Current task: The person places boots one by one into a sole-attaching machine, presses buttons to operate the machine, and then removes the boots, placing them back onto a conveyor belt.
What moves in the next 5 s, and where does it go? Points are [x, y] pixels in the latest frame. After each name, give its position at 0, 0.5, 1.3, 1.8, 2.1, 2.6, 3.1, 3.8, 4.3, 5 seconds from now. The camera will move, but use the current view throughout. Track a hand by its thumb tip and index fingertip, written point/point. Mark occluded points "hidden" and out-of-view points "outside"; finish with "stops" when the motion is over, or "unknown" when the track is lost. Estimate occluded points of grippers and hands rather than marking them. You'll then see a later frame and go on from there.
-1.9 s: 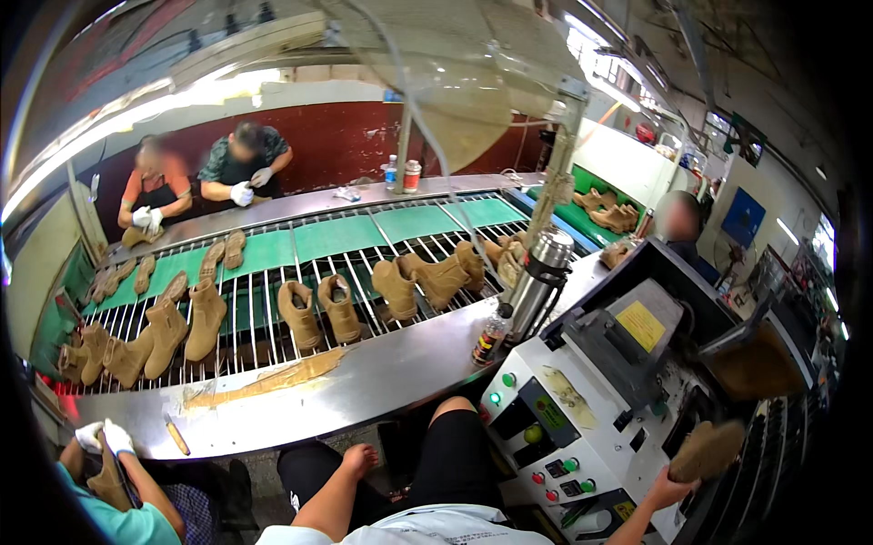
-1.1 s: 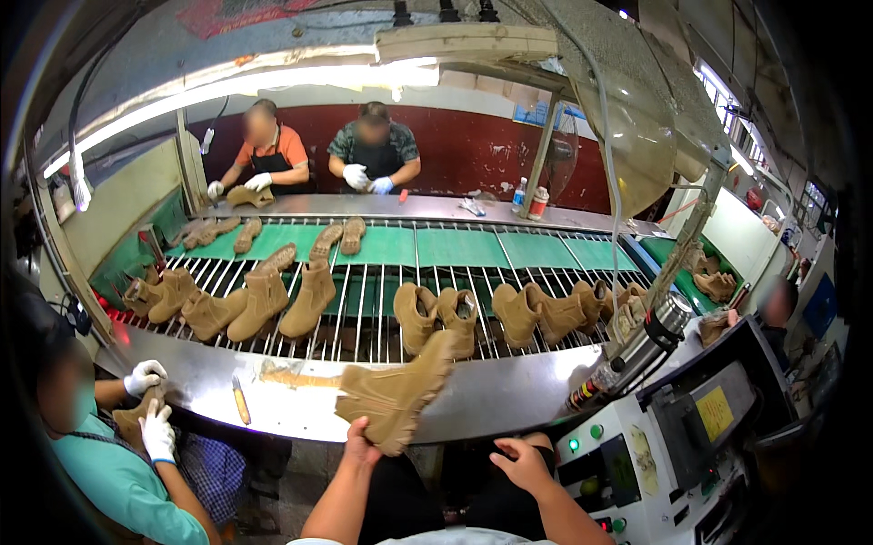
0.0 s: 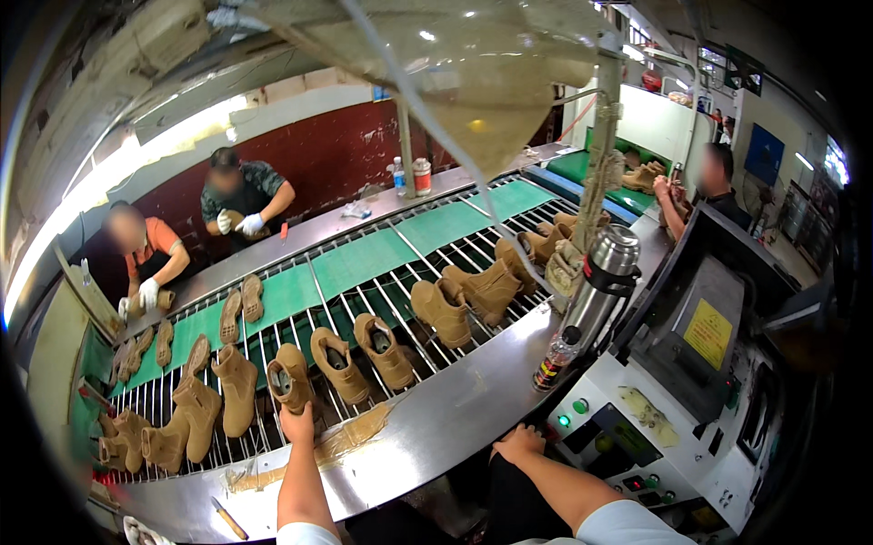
tan suede boot: [147, 302] [147, 302] [147, 302] [147, 302] [147, 302] [147, 302] [178, 357] [149, 336] [433, 544] [673, 498]
left hand: [309, 406]/[291, 401] [334, 448]/[320, 440] [340, 444]/[322, 435] [256, 405]/[262, 411] [206, 353]/[211, 358] [198, 345]/[198, 355] [197, 352]/[196, 366] [119, 336]/[126, 340] [389, 543]/outside [612, 516]/[635, 488]
right hand: [496, 444]/[524, 429] [493, 439]/[519, 425] [515, 424]/[523, 418] [418, 439]/[418, 437] [413, 467]/[414, 464] [406, 465]/[406, 460] [413, 483]/[416, 479] [378, 465]/[380, 462] [461, 526]/outside [661, 540]/[657, 497]

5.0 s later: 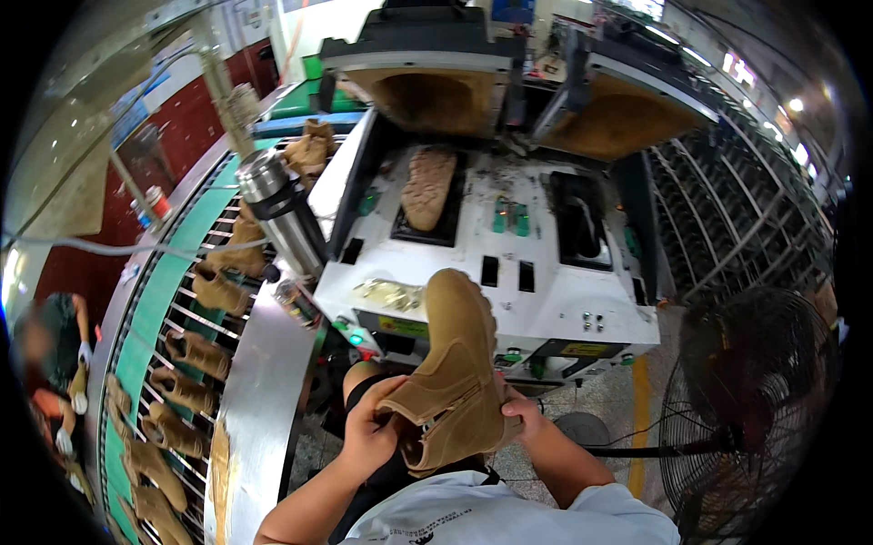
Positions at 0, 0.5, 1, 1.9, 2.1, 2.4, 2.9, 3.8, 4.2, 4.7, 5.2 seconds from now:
tan suede boot: [453, 375] [605, 231] [595, 203] [587, 209] [584, 207] [590, 217] stops
tan suede boot: [427, 188] [427, 188] [427, 188] [427, 188] [427, 188] [427, 188] [427, 188] [448, 196] [350, 295] [184, 489] [176, 442]
left hand: [407, 415]/[404, 380] [370, 376]/[374, 373] [264, 401]/[264, 407] [318, 376]/[317, 380] [429, 385]/[430, 384] [522, 383]/[524, 382] [385, 390]/[391, 388] [296, 431]/[303, 429] [295, 422]/[289, 392] [205, 511]/[198, 502] [179, 460]/[178, 470]
right hand: [504, 412]/[472, 367] [619, 287]/[648, 227] [598, 210]/[626, 179] [584, 220]/[602, 204] [605, 233]/[616, 224] [661, 353]/[649, 353] [474, 397]/[468, 390] [451, 236]/[486, 200] [355, 354]/[368, 313] [315, 416]/[308, 401] [384, 330]/[384, 326]

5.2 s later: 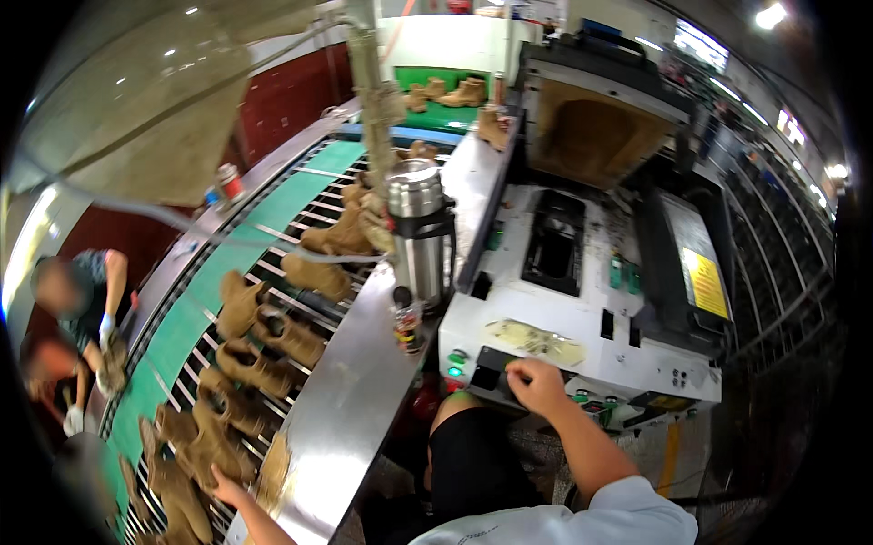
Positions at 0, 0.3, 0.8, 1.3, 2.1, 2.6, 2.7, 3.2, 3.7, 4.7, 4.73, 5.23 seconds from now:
tan suede boot: [240, 304] [240, 304] [240, 304] [240, 304] [245, 289] [264, 350] [310, 396] [444, 445] [475, 415] [572, 231] [570, 233] [563, 232]
left hand: [211, 463]/[204, 470] [238, 477]/[224, 486] [286, 476]/[266, 476] [306, 431]/[295, 423] [241, 282]/[243, 287] [210, 363]/[221, 365] [244, 411]/[254, 407] [389, 492]/[385, 483] [440, 448]/[442, 428] [354, 430]/[363, 440] stops
right hand: [513, 374]/[512, 369] [560, 232]/[569, 225] [579, 238]/[584, 225] [541, 281]/[542, 279] [512, 336]/[516, 337] [430, 383]/[420, 374] [395, 402]/[364, 400] [489, 467]/[470, 413] [512, 466]/[520, 380] [571, 222]/[599, 194] [569, 223]/[598, 196] [552, 233]/[575, 213]

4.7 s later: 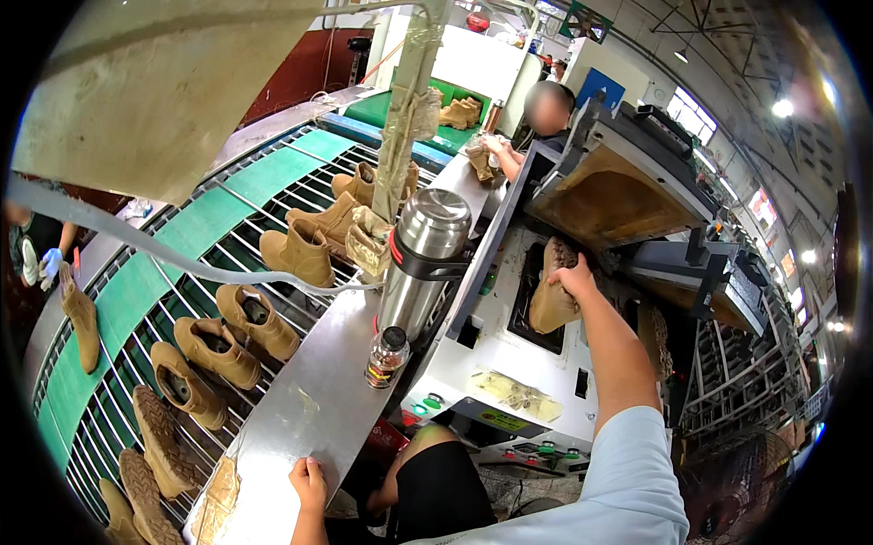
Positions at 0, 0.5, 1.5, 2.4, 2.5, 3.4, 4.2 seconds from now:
tan suede boot: [655, 341] [655, 341] [656, 341] [666, 401] [644, 403] outside [128, 448]
tan suede boot: [164, 440] [164, 440] [164, 440] [164, 440] [164, 440] [176, 443] [335, 484]
left hand: [310, 459]/[319, 469] [310, 457]/[317, 466] [381, 441]/[391, 433] [403, 514]/[409, 500] [427, 523]/[428, 497] outside [139, 448]/[128, 440]
right hand: [558, 277]/[588, 253] [537, 283]/[561, 265] [654, 372]/[675, 360] [634, 410]/[646, 416] [607, 430]/[618, 420] [184, 446]/[200, 408] [396, 471]/[360, 470]

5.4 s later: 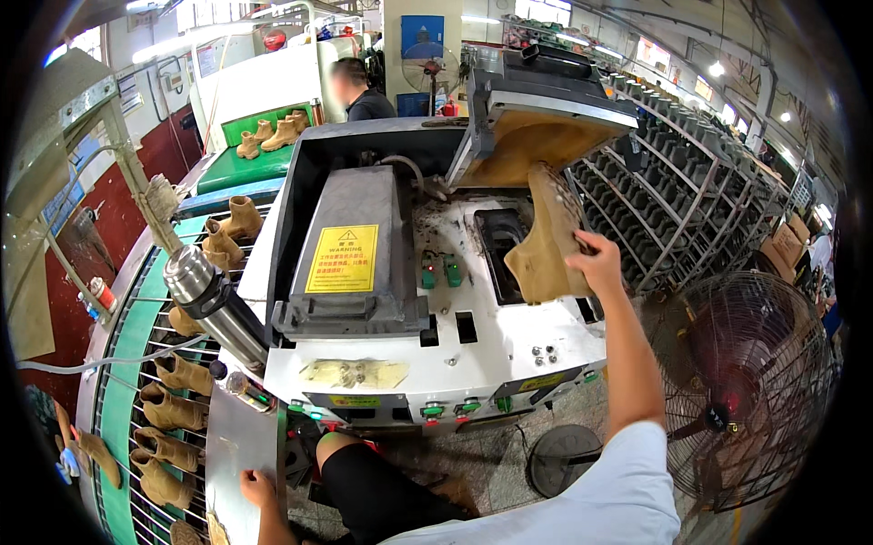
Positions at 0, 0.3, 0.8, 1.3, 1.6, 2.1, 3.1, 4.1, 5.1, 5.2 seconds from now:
tan suede boot: [164, 484] [164, 484] [164, 484] [164, 484] [164, 484] [164, 484] [164, 484] [164, 470] [155, 456] [155, 456]
tan suede boot: [548, 238] [517, 232] [512, 241] stops
tan suede boot: [186, 534] [186, 534] [186, 534] [186, 534] [186, 534] outside outside [223, 488] stops
left hand: [254, 473]/[253, 474] [253, 476]/[253, 479] [259, 473]/[260, 474] [491, 421]/[489, 421] [413, 441]/[415, 439] outside outside/[214, 539] [154, 451]/[156, 462] unknown
right hand: [569, 260]/[576, 236] [521, 230]/[526, 222] [510, 255]/[518, 244] [611, 367]/[600, 367] [567, 402]/[564, 413] [367, 466]/[370, 468] [361, 473]/[364, 472] [309, 486]/[303, 466] [310, 414]/[307, 407] [333, 371]/[332, 366]

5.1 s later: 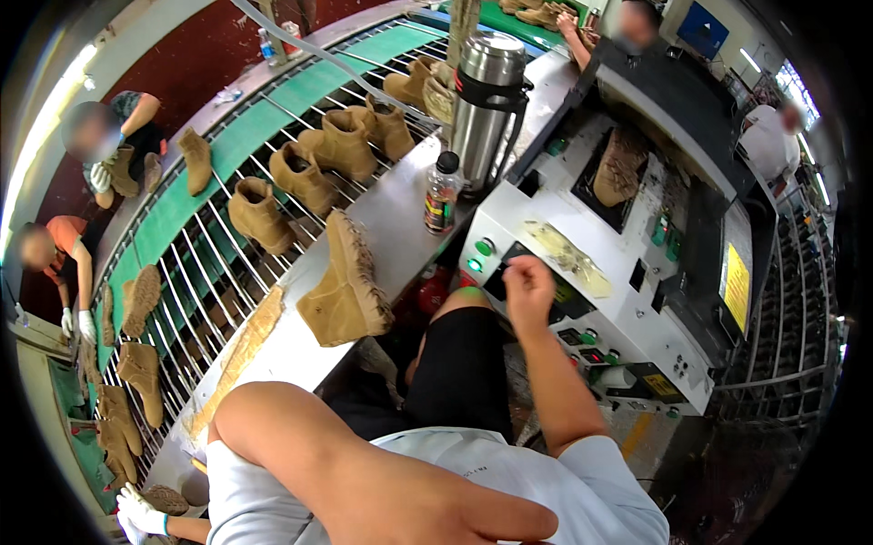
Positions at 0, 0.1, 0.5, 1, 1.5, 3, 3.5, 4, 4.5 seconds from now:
tan suede boot: [619, 165] [619, 165] [621, 168] [645, 166] [297, 306] [224, 258] stops
tan suede boot: [345, 283] [345, 283] [345, 283] [345, 283] [345, 283] [522, 306] [653, 176] [626, 171] [622, 165]
left hand: outside outside [464, 347]/[473, 345] [470, 355]/[483, 330] [279, 347]/[290, 316] [482, 365]/[476, 323] [354, 310]/[356, 312] [342, 324]/[344, 325] [334, 318]/[335, 320]
right hand: [508, 268]/[511, 260] [563, 248]/[566, 243] [606, 166]/[644, 156] [684, 180]/[690, 165] [406, 314]/[419, 262] [545, 381]/[565, 293] [662, 195]/[686, 164] [623, 166]/[649, 151] [604, 160]/[627, 158]

